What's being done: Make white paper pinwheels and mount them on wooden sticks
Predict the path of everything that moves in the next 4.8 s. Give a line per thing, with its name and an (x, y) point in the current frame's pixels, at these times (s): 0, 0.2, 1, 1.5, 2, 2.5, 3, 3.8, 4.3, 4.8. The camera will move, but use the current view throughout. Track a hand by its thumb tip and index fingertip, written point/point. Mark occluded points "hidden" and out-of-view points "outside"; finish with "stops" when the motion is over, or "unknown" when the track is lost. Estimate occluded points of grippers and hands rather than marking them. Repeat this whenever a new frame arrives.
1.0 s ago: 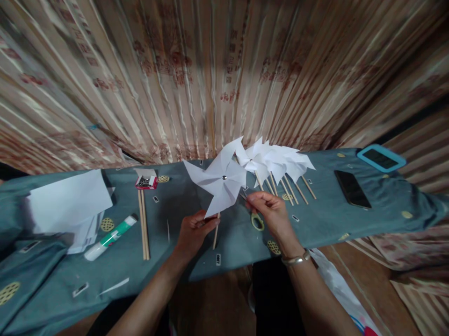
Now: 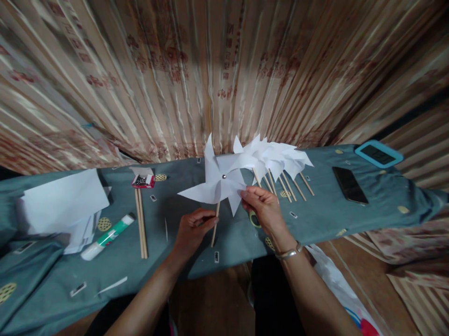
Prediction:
right hand: (240, 192)/(241, 194) (235, 195)/(237, 200) (231, 201)/(231, 206) (220, 213)/(222, 218) (265, 184)/(265, 183) (251, 190)/(253, 190) (240, 197)/(241, 199) (225, 210)/(228, 211) (229, 207)/(230, 211) (246, 190)/(249, 189)

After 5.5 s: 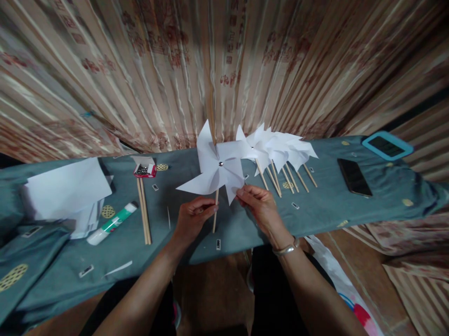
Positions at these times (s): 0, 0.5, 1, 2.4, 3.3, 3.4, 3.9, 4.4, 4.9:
right hand: (237, 192)/(237, 195) (231, 196)/(233, 202) (232, 197)/(232, 201) (234, 192)/(232, 197) (252, 179)/(255, 176) (249, 182)/(252, 181) (237, 192)/(240, 197) (227, 199)/(229, 203) (222, 200)/(222, 205)

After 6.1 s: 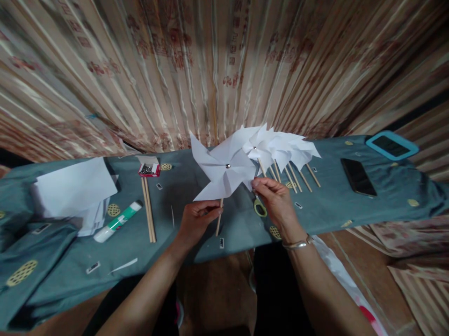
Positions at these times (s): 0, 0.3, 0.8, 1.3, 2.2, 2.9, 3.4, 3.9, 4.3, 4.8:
white paper pinwheel on a wooden stick: (228, 166) (226, 165) (227, 164) (221, 162) (243, 143) (245, 150) stops
left hand: (224, 210)/(223, 206) (224, 209)/(223, 207) (224, 208)/(224, 206) (225, 207)/(223, 204) (213, 206)/(211, 199) (191, 222)/(196, 218) unknown
right hand: (251, 183)/(253, 182) (245, 190)/(248, 191) (235, 200)/(239, 203) (224, 208)/(226, 208) (258, 186)/(260, 192) (230, 187)/(230, 185) unknown

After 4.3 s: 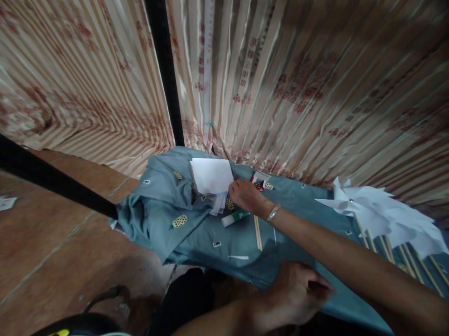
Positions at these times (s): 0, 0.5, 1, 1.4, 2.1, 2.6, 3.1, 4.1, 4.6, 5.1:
square white paper sheet: (213, 175) (219, 176) (341, 216) (335, 247) (315, 242) (308, 239) (307, 239) (308, 238) (308, 238) (311, 242)
left hand: (329, 296)/(334, 294) (326, 292)/(334, 290) (313, 276)/(321, 278) (299, 261)/(307, 243) (304, 247)/(306, 228) (322, 289)/(321, 259) (321, 291)/(316, 258) (321, 296)/(314, 257) (320, 294)/(313, 255) (290, 289)/(296, 253)
right hand: (237, 191)/(234, 192) (239, 188)/(238, 191) (386, 243)/(381, 235) (343, 285)/(333, 281) (337, 253)/(329, 249) (328, 248)/(323, 235) (325, 248)/(320, 234) (327, 244)/(320, 232) (322, 251)/(326, 233) (350, 266)/(342, 246)

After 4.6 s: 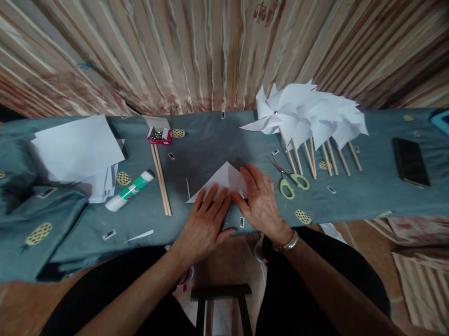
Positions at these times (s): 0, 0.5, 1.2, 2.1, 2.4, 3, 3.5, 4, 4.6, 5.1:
square white paper sheet: (224, 183) (228, 188) (230, 188) (237, 201) (229, 199) (235, 207) (230, 207) (236, 221) (228, 207) (228, 203)
left hand: (236, 232)/(230, 198) (204, 243)/(200, 210) (219, 218)/(205, 189) (220, 222)/(228, 220) (210, 220)/(221, 211) (219, 231)/(223, 225) (213, 222)/(210, 228) (213, 238)/(224, 230) (205, 226)/(199, 229) (250, 242)/(250, 212)
right hand: (233, 192)/(239, 171) (264, 194)/(258, 176) (250, 196)/(251, 188) (257, 231)/(247, 205) (260, 211)/(242, 198) (260, 216)/(257, 218) (253, 202)/(257, 210) (262, 224)/(249, 218) (258, 207)/(262, 213) (256, 205)/(261, 211)

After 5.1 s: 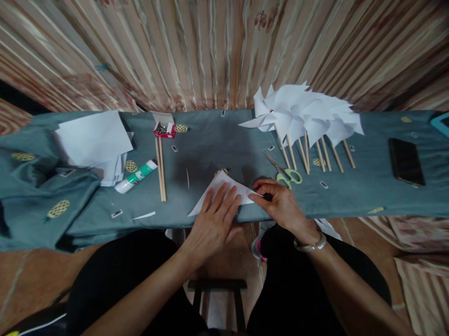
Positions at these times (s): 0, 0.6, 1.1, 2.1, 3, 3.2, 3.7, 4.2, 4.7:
left hand: (243, 227)/(243, 199) (238, 226)/(234, 195) (240, 226)/(233, 194) (239, 227)/(232, 193) (236, 224)/(233, 192) (236, 224)/(232, 193) (205, 227)/(210, 201) (189, 238)/(181, 209) (194, 212)/(188, 185)
right hand: (250, 194)/(254, 200) (249, 192)/(254, 198) (249, 191)/(253, 197) (238, 196)/(248, 175) (269, 194)/(276, 170) (265, 201)/(257, 181) (250, 216)/(235, 203) (247, 198)/(249, 176) (243, 198)/(240, 178)

